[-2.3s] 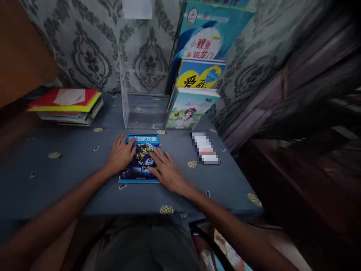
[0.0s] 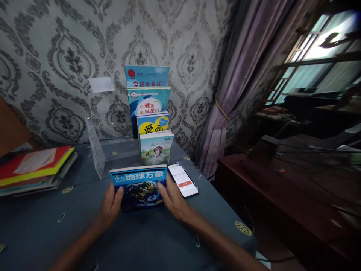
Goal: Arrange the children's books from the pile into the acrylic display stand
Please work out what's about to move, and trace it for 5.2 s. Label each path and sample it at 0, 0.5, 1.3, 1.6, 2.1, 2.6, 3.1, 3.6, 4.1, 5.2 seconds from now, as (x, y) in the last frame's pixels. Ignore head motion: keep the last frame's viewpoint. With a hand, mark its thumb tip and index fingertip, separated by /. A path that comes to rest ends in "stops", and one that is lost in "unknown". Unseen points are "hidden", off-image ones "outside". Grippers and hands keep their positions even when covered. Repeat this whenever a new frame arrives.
blue book with Earth cover: (140, 190) (146, 170) (156, 144) (158, 143) (159, 148) stops
left hand: (123, 185)/(125, 187) (131, 171)/(130, 176) (141, 147)/(141, 145) (143, 145)/(142, 145) (143, 149)/(140, 149) (144, 152)/(138, 150) (144, 152)/(138, 149) (143, 152)/(139, 149) (143, 149)/(139, 142) (142, 151)/(138, 138)
right hand: (157, 184)/(154, 173) (161, 169)/(159, 170) unknown

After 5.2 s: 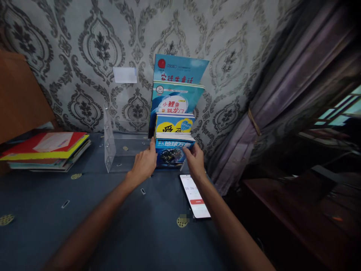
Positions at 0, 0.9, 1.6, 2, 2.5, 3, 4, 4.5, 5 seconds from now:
red picture puzzle book: (49, 143) (49, 143) (49, 143) (49, 143) (49, 143) (49, 143) (48, 143) (44, 146) (44, 155)
left hand: (155, 153)/(153, 138) (153, 154)/(154, 140) (154, 154)/(154, 142) (141, 152)/(144, 139) (132, 168)/(138, 155) (114, 174)/(127, 163) (71, 148)/(60, 145) (63, 155)/(55, 155) (44, 172)/(49, 160)
right hand: (183, 146)/(183, 137) (191, 140)/(188, 136) (191, 141)/(189, 137) (192, 142)/(192, 137) (170, 170)/(167, 159) (114, 205)/(110, 194) (108, 208)/(103, 200) stops

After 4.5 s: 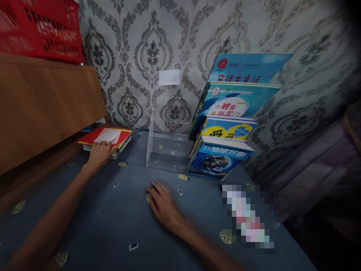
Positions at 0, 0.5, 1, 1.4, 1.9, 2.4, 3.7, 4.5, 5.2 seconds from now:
red picture puzzle book: (105, 136) (104, 143) (104, 143) (107, 163) (121, 190) (141, 212) (138, 209) stops
left hand: (117, 145)/(110, 145) (104, 157)/(106, 148) (98, 152)/(99, 147) (108, 181)/(111, 175) (127, 209)/(129, 205) (136, 211)/(143, 204) (122, 179)/(126, 171) (123, 184)/(128, 177) (130, 234)/(139, 222)
right hand: (149, 198)/(145, 191) (150, 198)/(145, 190) (150, 199)/(145, 190) (149, 198)/(145, 190) (152, 192)/(147, 185) (144, 205)/(138, 194) (146, 197)/(142, 187) (165, 270)/(151, 248) (170, 230)/(163, 208)

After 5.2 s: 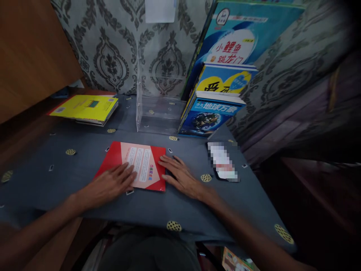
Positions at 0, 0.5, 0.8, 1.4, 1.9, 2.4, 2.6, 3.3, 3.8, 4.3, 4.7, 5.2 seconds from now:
red picture puzzle book: (133, 166) (137, 150) (137, 151) (143, 170) (143, 171) (143, 171) (143, 170) (143, 168) (143, 168) (141, 169) (142, 170) (136, 163)
left hand: (127, 184)/(135, 175) (122, 152)/(120, 161) (115, 137)/(118, 144) (124, 151)/(125, 152) (124, 155)/(129, 150) (124, 154)/(127, 150) (129, 152)/(131, 149) (159, 210)/(170, 197) (154, 209)/(167, 198) (123, 163)/(131, 160) (134, 177)/(137, 165) (125, 179)/(133, 166)
right hand: (162, 177)/(156, 163) (164, 150)/(169, 130) (156, 150)/(153, 146) (160, 156)/(162, 153) (118, 152)/(118, 142) (157, 142)/(151, 139) (162, 141)/(156, 139) (161, 146)/(154, 140) (160, 149)/(155, 142) (138, 179)/(131, 170) (144, 184)/(140, 170) (158, 151)/(157, 145)

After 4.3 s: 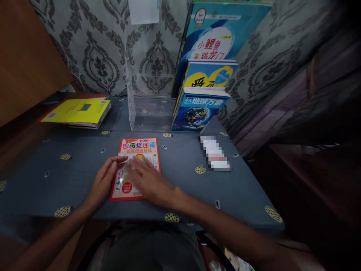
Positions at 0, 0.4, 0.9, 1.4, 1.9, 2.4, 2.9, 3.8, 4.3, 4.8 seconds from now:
red picture puzzle book: (137, 167) (138, 168) (132, 162) (124, 164) stops
left hand: (118, 162)/(126, 159) (130, 175)/(133, 163) (122, 178)/(129, 165) (157, 158)/(152, 152) (155, 152)/(151, 153) (154, 152)/(151, 153) (154, 152)/(151, 153) (152, 153)/(151, 152) (153, 153)/(150, 154) (155, 156)/(152, 151)
right hand: (135, 177)/(127, 169) (141, 181)/(136, 168) (153, 148)/(151, 143) (163, 142)/(157, 139) (164, 140)/(159, 136) (164, 140)/(159, 136) (161, 144)/(156, 141) (157, 146)/(154, 148) (155, 144)/(156, 150) (158, 143)/(154, 144)

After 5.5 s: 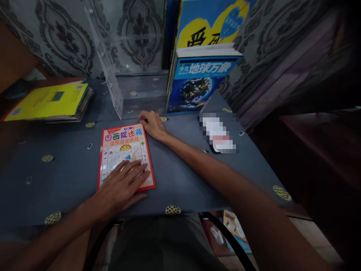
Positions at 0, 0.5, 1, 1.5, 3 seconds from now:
left hand: (145, 191)/(150, 173) (141, 186)/(147, 180) stops
right hand: (142, 120)/(137, 121) (147, 157)/(141, 159) (155, 183)/(149, 176) (151, 192)/(150, 185) (147, 186)/(140, 165)

